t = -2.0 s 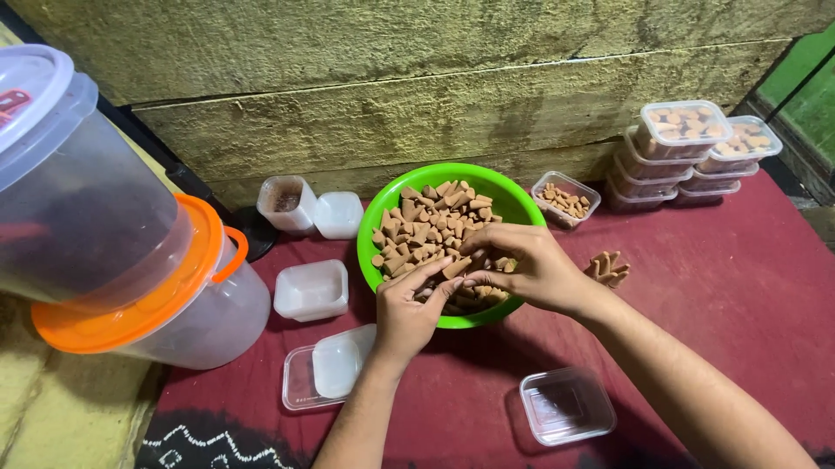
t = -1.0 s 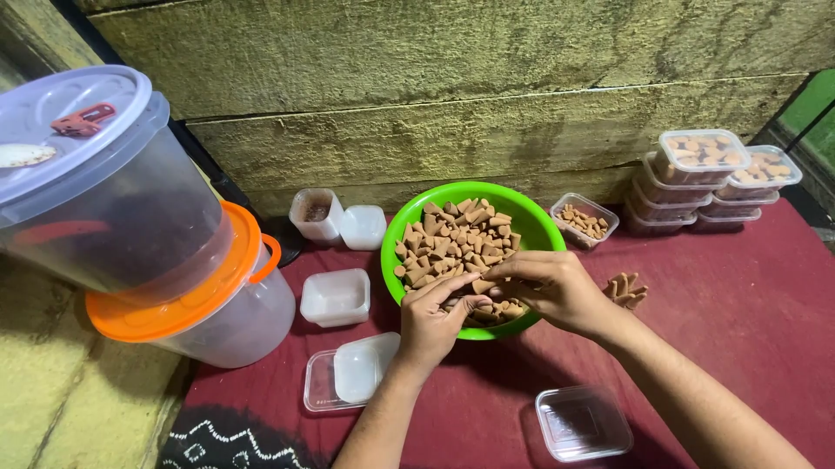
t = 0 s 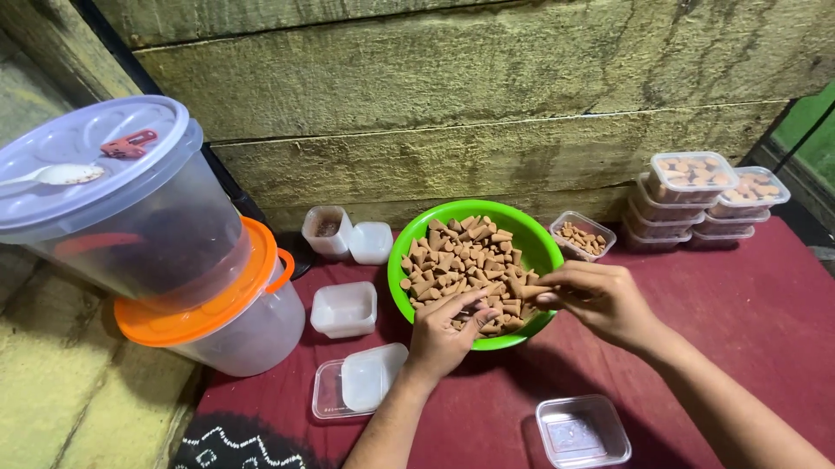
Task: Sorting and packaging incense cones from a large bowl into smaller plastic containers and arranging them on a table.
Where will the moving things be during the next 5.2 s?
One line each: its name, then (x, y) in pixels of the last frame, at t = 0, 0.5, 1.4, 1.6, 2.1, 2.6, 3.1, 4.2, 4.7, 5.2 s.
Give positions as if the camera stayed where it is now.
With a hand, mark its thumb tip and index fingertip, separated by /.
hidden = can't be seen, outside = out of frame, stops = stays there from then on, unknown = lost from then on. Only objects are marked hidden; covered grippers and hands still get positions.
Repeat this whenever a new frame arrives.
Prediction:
brown incense cone: (532, 292) (628, 296) (667, 297) (644, 295) (639, 297) hidden hidden (649, 297) stops
left hand: (494, 307)/(487, 291) (493, 307)/(491, 295) (499, 307)/(497, 300) (500, 306)/(497, 299) (495, 306)/(495, 293) (462, 284)/(459, 275) (455, 285)/(451, 272) (454, 300)/(448, 275) (444, 310)/(454, 284) (608, 331)/(611, 324)
right hand: (539, 295)/(533, 286) (633, 312)/(623, 293) (669, 308)/(672, 296) (652, 303)/(652, 296) (648, 311)/(641, 286) (644, 311)/(625, 270) (531, 280)/(530, 279) (658, 351)/(661, 346) (655, 346)/(662, 343) (656, 342)/(665, 345)

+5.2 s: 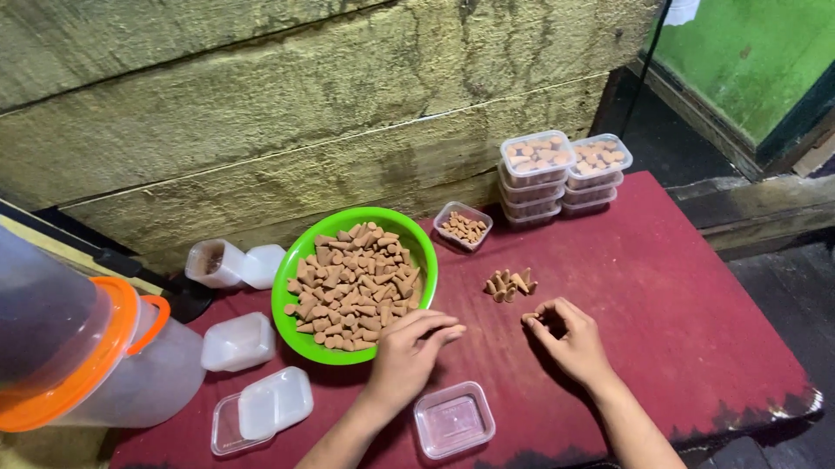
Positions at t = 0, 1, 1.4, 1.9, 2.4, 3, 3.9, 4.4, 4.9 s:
brown incense cone: (530, 317) (524, 314) (524, 312) (524, 295) (523, 295) hidden hidden hidden hidden
left hand: (456, 331)/(459, 324) (479, 302)/(484, 297) (483, 301)/(487, 291) (488, 298)/(491, 291) (487, 307)/(486, 287) (388, 336)/(391, 315) (305, 312)/(311, 299) (308, 300)/(312, 288) (317, 293)/(317, 283)
right hand: (527, 320)/(536, 320) (523, 319)/(525, 317) (525, 318)/(525, 312) (526, 299)/(525, 290) (525, 302)/(524, 290) (529, 282)/(540, 290) (525, 273)/(533, 270) (530, 281)/(531, 272) (513, 267)/(525, 258)

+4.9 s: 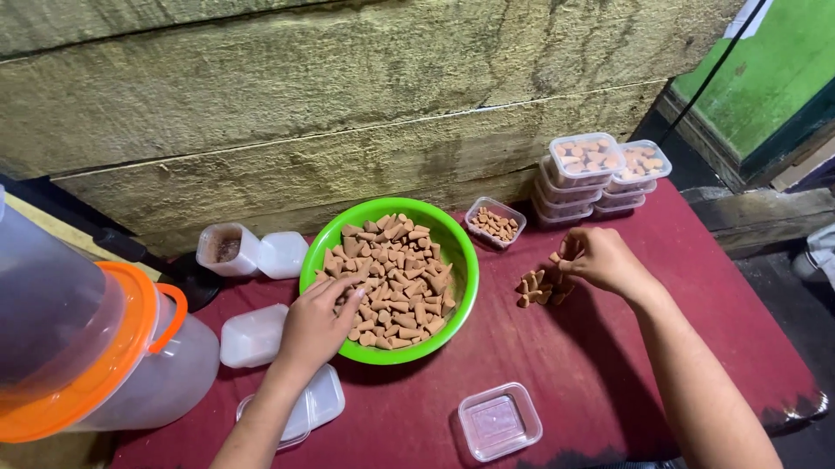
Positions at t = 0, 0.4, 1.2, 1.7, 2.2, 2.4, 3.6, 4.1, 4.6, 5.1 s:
brown incense cone: hidden hidden hidden (521, 285) (585, 296) (586, 296) (573, 279) stops
left hand: (362, 290)/(362, 280) (398, 289)/(397, 275) (438, 282)/(445, 279) (441, 279)/(443, 271) (417, 297)/(415, 291) (415, 293)/(415, 287) (516, 291)/(521, 285) (496, 304)/(507, 288) (414, 292)/(412, 281) (427, 274)/(425, 271)
right hand: (554, 269)/(564, 261) (548, 268)/(554, 263) (499, 289)/(488, 269) (517, 296)/(514, 282) (584, 302)/(586, 291) (588, 301)/(588, 292) (576, 284)/(573, 276) stops

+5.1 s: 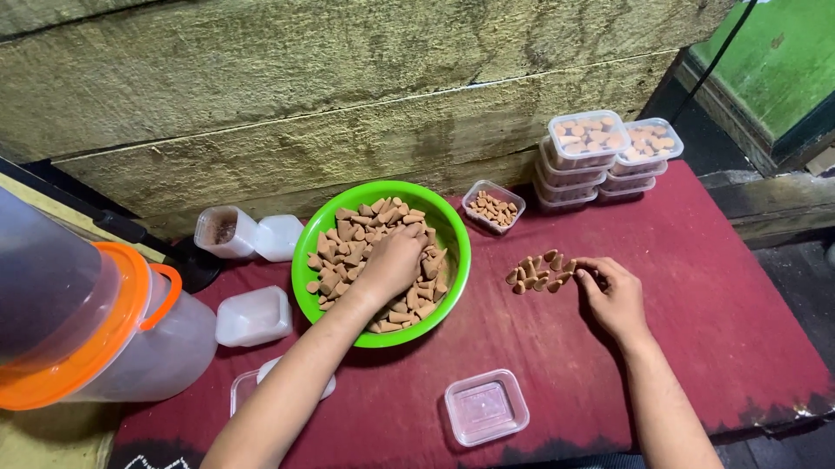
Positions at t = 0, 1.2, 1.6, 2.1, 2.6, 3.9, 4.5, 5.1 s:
brown incense cone: hidden (532, 333) (547, 319) (589, 275) (585, 276) stops
left hand: (423, 258)/(421, 255) (522, 333)/(532, 323) (539, 322)/(538, 309) (516, 288)/(518, 279) (514, 289)/(515, 278) (533, 309)/(523, 271) (383, 309)/(387, 298) (338, 301)/(331, 279)
right hand: (578, 272)/(573, 261) (540, 339)/(541, 322) (559, 323)/(560, 315) (599, 279)/(598, 268) (587, 282)/(592, 262) (595, 282)/(597, 263) (602, 279)/(601, 266) (422, 309)/(406, 271)

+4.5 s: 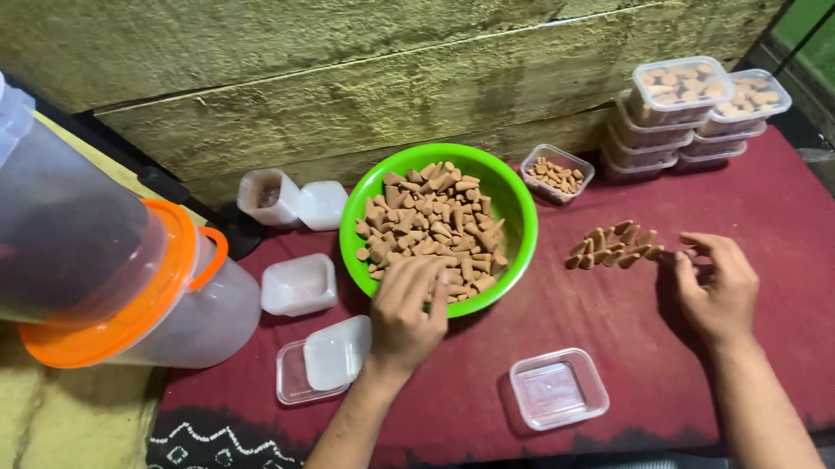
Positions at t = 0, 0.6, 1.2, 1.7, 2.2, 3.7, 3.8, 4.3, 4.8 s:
handful of brown incense cones: hidden hidden hidden hidden (442, 219) (557, 269) (564, 273) (572, 284) (554, 283)
left hand: (446, 273)/(451, 261) (388, 268)/(382, 243) (383, 266)/(374, 244) (386, 266)/(376, 246) (391, 266)/(377, 247) (543, 232)/(582, 233) (549, 239)/(582, 240) (580, 247)/(611, 249) (552, 235)/(596, 252)
right hand: (684, 252)/(684, 237) (483, 278)/(465, 235) (426, 228)/(413, 204) (437, 223)/(424, 215) (440, 226)/(426, 211) (576, 278)/(558, 253) (574, 284)/(567, 255) (614, 249)/(611, 243) (585, 272)/(588, 264)

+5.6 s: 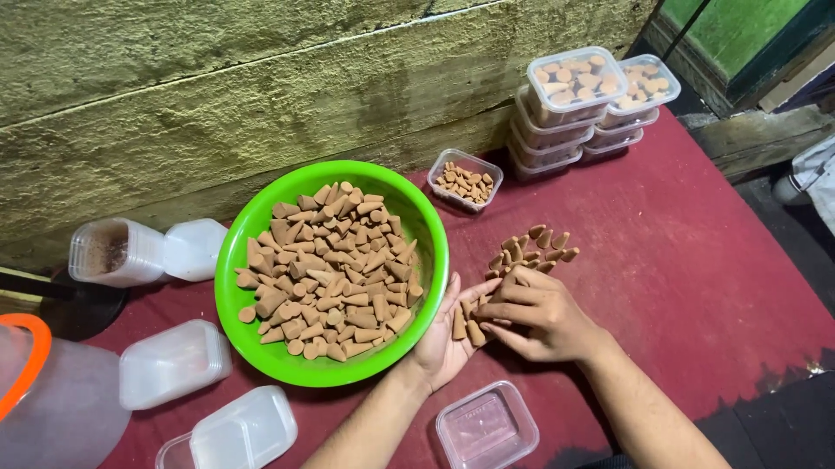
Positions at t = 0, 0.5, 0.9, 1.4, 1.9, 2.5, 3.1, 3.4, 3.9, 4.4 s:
left hand: (458, 270)/(505, 275) (453, 273)/(502, 280) (451, 275)/(497, 276) (449, 275)/(499, 277) (456, 280)/(500, 277) (453, 276)/(497, 271) (440, 278)/(491, 276) (441, 273)/(495, 272) (445, 269)/(497, 273) (462, 280)/(494, 277)
right hand: (484, 323)/(475, 315) (489, 320)/(487, 309) (486, 328)/(483, 308) (470, 347)/(474, 319) (459, 346)/(454, 326) (463, 334)/(460, 333) (495, 301)/(496, 294) (493, 308)/(489, 300) (499, 308)/(490, 301) (490, 314)/(482, 299)

